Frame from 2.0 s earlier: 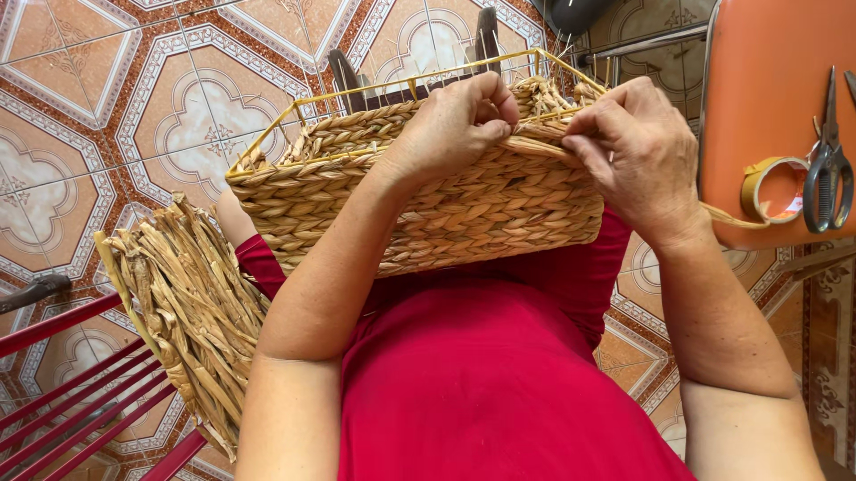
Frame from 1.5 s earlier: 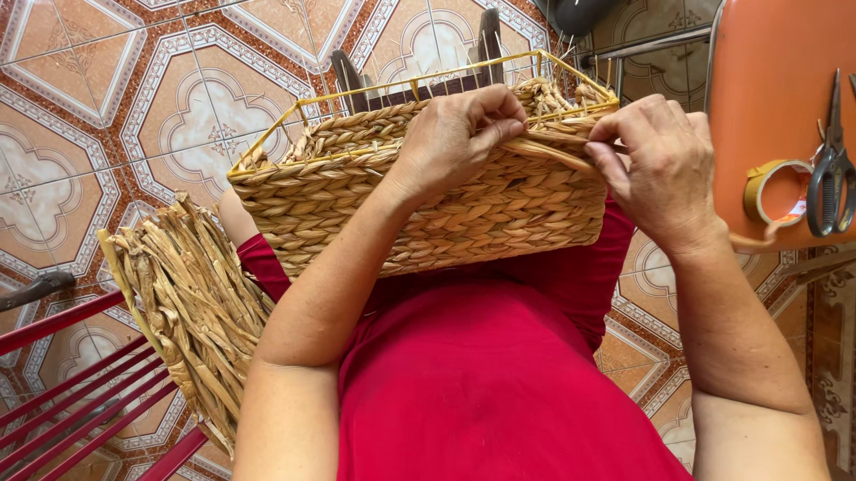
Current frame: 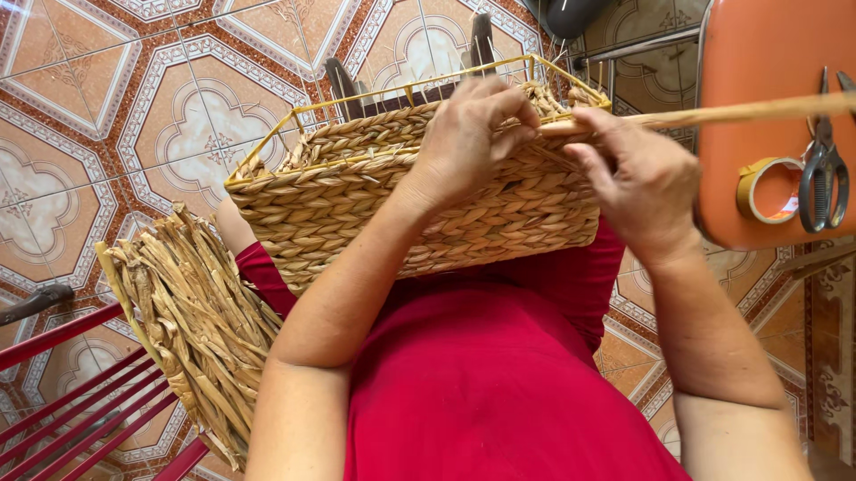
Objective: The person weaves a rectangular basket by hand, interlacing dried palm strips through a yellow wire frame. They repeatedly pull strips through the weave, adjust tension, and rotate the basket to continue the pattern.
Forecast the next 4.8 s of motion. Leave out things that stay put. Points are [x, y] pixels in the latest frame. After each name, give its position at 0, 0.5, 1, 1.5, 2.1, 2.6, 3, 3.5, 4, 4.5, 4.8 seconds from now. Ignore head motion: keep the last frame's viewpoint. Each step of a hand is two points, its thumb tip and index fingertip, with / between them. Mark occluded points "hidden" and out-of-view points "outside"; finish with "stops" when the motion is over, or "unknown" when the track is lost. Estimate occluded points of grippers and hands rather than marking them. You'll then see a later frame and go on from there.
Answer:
dried palm weaving strip: [655, 120] [636, 147] [617, 125] [599, 129] [673, 179] [595, 162] [589, 156] [625, 60] [617, 50] [695, 75] [680, 110]
left hand: [530, 127]/[526, 126] [528, 141]/[522, 134] [524, 115]/[526, 95] [542, 137]/[533, 124] [545, 112]/[542, 104] [539, 124]/[543, 122] [555, 127]/[547, 125] [563, 118]/[542, 121] [560, 127]/[555, 120] [567, 123]/[561, 121] [571, 133]/[577, 114]
right hand: [567, 147]/[577, 124] [585, 144]/[566, 136] [636, 117]/[636, 104] [598, 142]/[605, 142] [568, 135]/[572, 124] [598, 129]/[620, 130] [606, 164]/[624, 151] [586, 112]/[590, 101] [582, 121]/[570, 106] [590, 136]/[605, 101] [617, 126]/[637, 105]

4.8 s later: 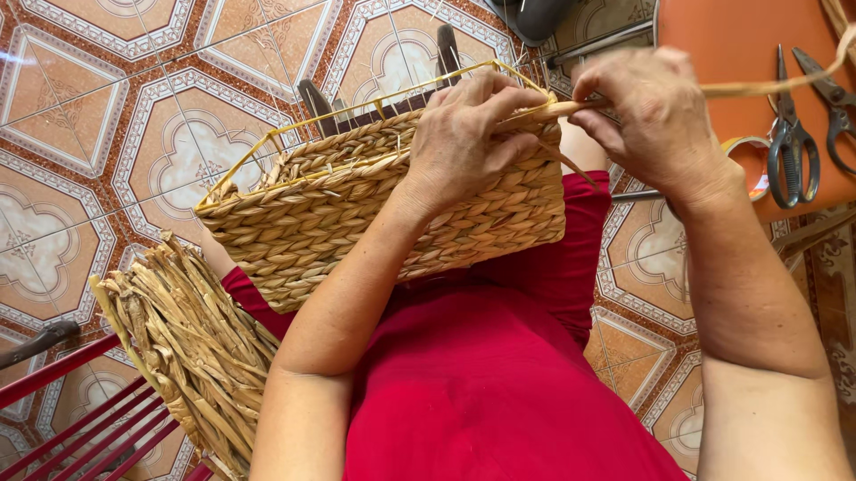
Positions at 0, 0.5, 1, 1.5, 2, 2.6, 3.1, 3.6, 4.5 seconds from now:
dried palm weaving strip: [629, 99] [580, 122] [652, 162] [579, 122] [592, 124] [560, 121] [559, 129] [660, 159] [580, 153]
left hand: [529, 131]/[531, 112] [535, 120]/[536, 91] [551, 119]/[544, 115] [515, 117]/[525, 106] [522, 124]/[523, 112] [529, 129]/[521, 122] [528, 146]/[518, 141] [528, 142]/[534, 117] [530, 147]/[540, 119]
right hand: [574, 121]/[588, 98] [591, 136]/[591, 117] [563, 111]/[564, 117] [604, 116]/[611, 115] [616, 124]/[620, 114] [570, 115]/[573, 102] [565, 116]/[568, 107] [569, 107]/[560, 101] [545, 104]/[534, 103]

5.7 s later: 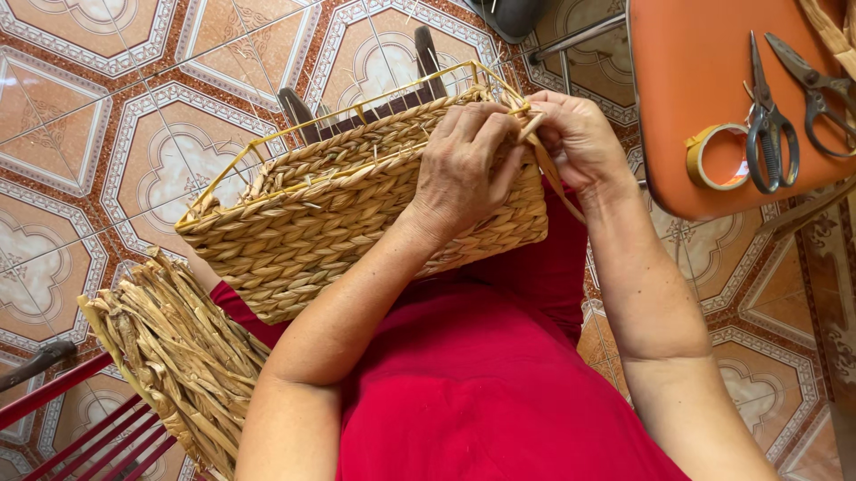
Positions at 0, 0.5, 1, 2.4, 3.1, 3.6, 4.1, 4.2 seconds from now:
woven basket with yellow wire frame: [369, 195] [370, 195] [369, 193] [369, 196] [378, 193] [390, 195] [387, 189] [387, 189]
dried palm weaving strip: [551, 171] [552, 171] [552, 171] [548, 150] stops
left hand: [519, 145]/[514, 127] [525, 143]/[521, 109] [531, 129]/[507, 104] [452, 133]/[443, 141] [414, 164]/[391, 173] [436, 153]/[416, 156] [172, 150]/[182, 157] [189, 173]/[186, 170]
right hand: [530, 94]/[519, 99] [536, 98]/[525, 96] [531, 101]/[517, 98] [598, 59]/[590, 66] [609, 50]/[601, 57] [619, 41]/[611, 50] [685, 64]/[684, 63] [707, 65]/[704, 60]

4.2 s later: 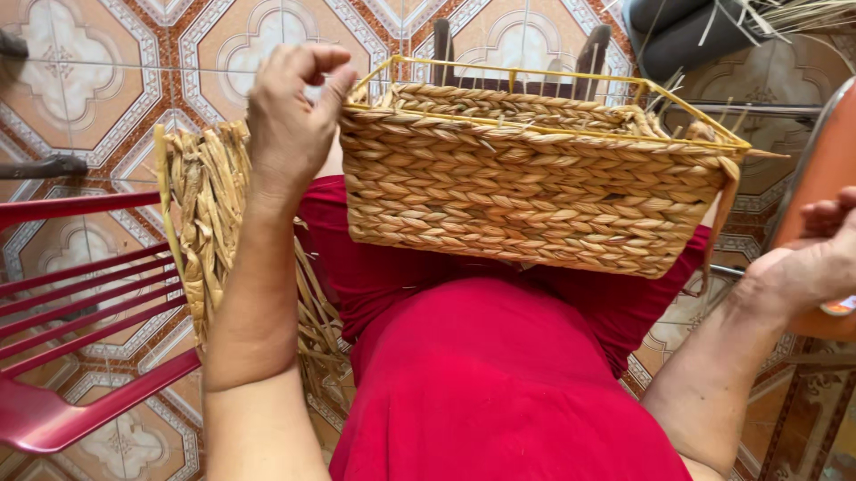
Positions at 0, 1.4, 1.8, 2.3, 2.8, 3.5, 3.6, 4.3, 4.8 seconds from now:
woven basket with yellow wire frame: [535, 171] [537, 171] [537, 170] [538, 172] [529, 172] [514, 167] stops
left hand: [355, 65]/[347, 61] [384, 122]/[387, 119] [389, 116]/[389, 115] [375, 112]/[387, 106] [442, 113]/[435, 70] [555, 138]/[540, 140] [555, 140]/[541, 142] [624, 147]/[614, 136] [680, 146]/[683, 131]
right hand: outside [485, 201]/[483, 158] [474, 195]/[481, 140] [494, 207]/[490, 174] [586, 194]/[596, 158] [551, 189]/[575, 148] [566, 192]/[584, 155] [616, 187]/[636, 159] [760, 166]/[774, 138]

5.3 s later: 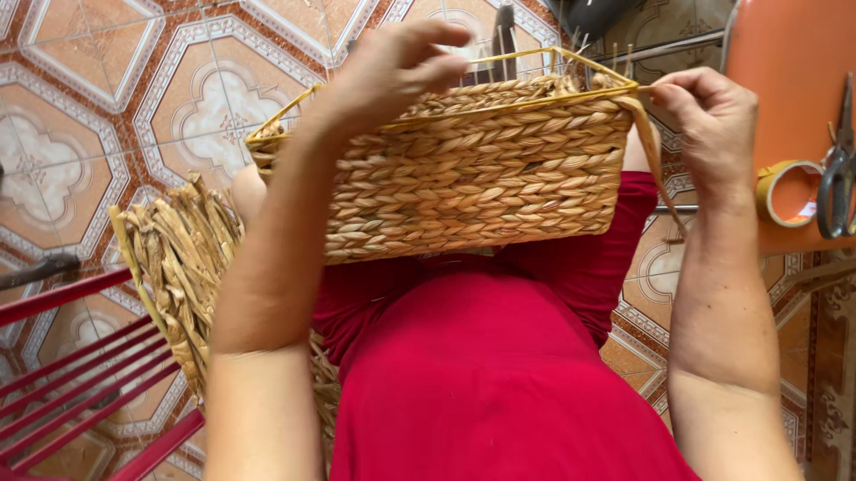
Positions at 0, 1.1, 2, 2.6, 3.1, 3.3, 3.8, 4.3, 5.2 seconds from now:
woven basket with yellow wire frame: [444, 163] [463, 160] [462, 158] [479, 149] [481, 145] [473, 142] [447, 160] [447, 160] [432, 161]
thin dried palm strip: hidden hidden hidden hidden hidden hidden [440, 222] [839, 142] [614, 106]
left hand: [470, 70]/[475, 40] [433, 103]/[427, 102] [296, 133]/[292, 116] [131, 188]/[133, 185] [224, 261]/[214, 273] [218, 265]/[215, 270] [375, 246]/[383, 235] [553, 151]/[565, 130] [578, 101]/[572, 98]
right hand: [663, 81]/[658, 75] [593, 142]/[591, 144] [609, 146]/[603, 142] [654, 146]/[649, 145] [638, 141]/[632, 138] [627, 139]/[621, 136] [494, 241]/[485, 200] unknown

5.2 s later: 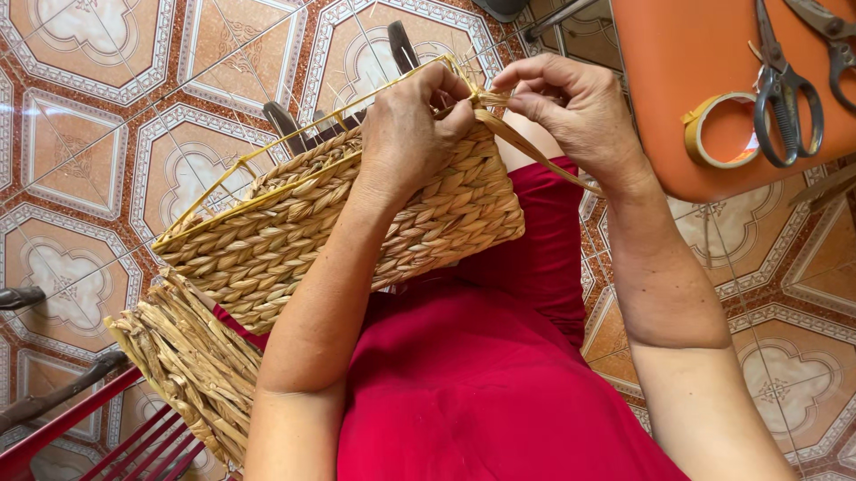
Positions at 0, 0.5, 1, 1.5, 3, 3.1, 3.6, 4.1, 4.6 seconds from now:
woven basket with yellow wire frame: [348, 200] [346, 200] [345, 200] [346, 200] [350, 237] [346, 241] [335, 246] [348, 247] [352, 221]
thin dried palm strip: [495, 99] [479, 106] [471, 105] [480, 120] [546, 196] [539, 198] [572, 192] [569, 211] [616, 224]
left hand: [462, 104]/[457, 101] [457, 115]/[457, 110] [455, 113]/[451, 109] [445, 138]/[443, 131] [363, 302]/[355, 291] [361, 311]/[354, 299] [346, 335]/[347, 320] [364, 289]/[370, 276] [456, 197]/[475, 183]
right hand: [510, 99]/[503, 78] [494, 104]/[489, 91] [486, 97]/[478, 93] [489, 119]/[494, 111] [443, 278]/[414, 255] [455, 272]/[426, 252] [511, 196]/[507, 197] [509, 209]/[494, 195] [511, 178]/[504, 162]

